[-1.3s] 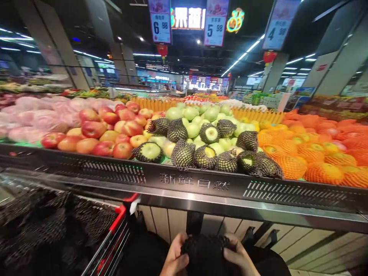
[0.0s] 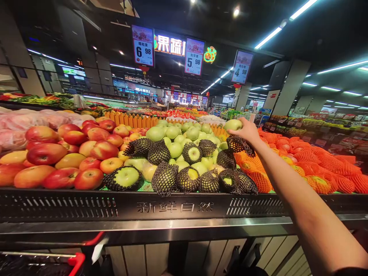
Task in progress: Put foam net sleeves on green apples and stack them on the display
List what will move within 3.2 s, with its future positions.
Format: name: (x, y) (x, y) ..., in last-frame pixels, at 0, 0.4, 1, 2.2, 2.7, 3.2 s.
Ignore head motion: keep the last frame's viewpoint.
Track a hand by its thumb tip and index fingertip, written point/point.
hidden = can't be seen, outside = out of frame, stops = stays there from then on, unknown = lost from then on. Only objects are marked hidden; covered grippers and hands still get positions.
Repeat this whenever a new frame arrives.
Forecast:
green apple: (233, 126) (235, 273) outside outside outside outside
black foam net sleeve: (240, 145) hidden hidden outside outside outside
right hand: (232, 126)/(237, 122) outside/(226, 248) (221, 275)/outside outside outside outside

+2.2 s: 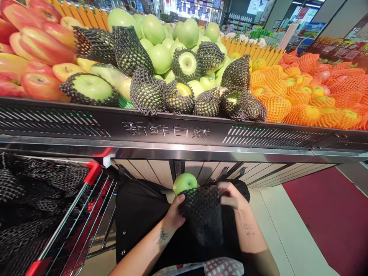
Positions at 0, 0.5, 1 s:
green apple: (185, 186) (194, 187) (209, 215)
black foam net sleeve: (203, 212) (207, 207) (216, 218)
left hand: (186, 195)/(195, 195) (186, 185)/(194, 178) (204, 228)/(213, 199)
right hand: (218, 197)/(218, 197) (203, 196)/(207, 192) (205, 195)/(209, 192)

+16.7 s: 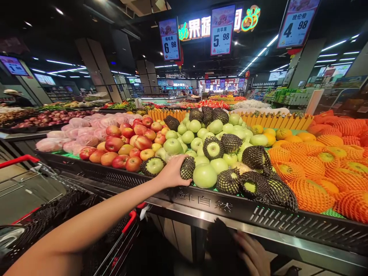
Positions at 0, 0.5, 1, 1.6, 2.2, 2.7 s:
green apple in black net: (187, 167) (175, 139) (186, 128) (196, 119) (198, 123) (198, 123)
left hand: (190, 181)/(190, 158) (182, 143)/(165, 125) unknown

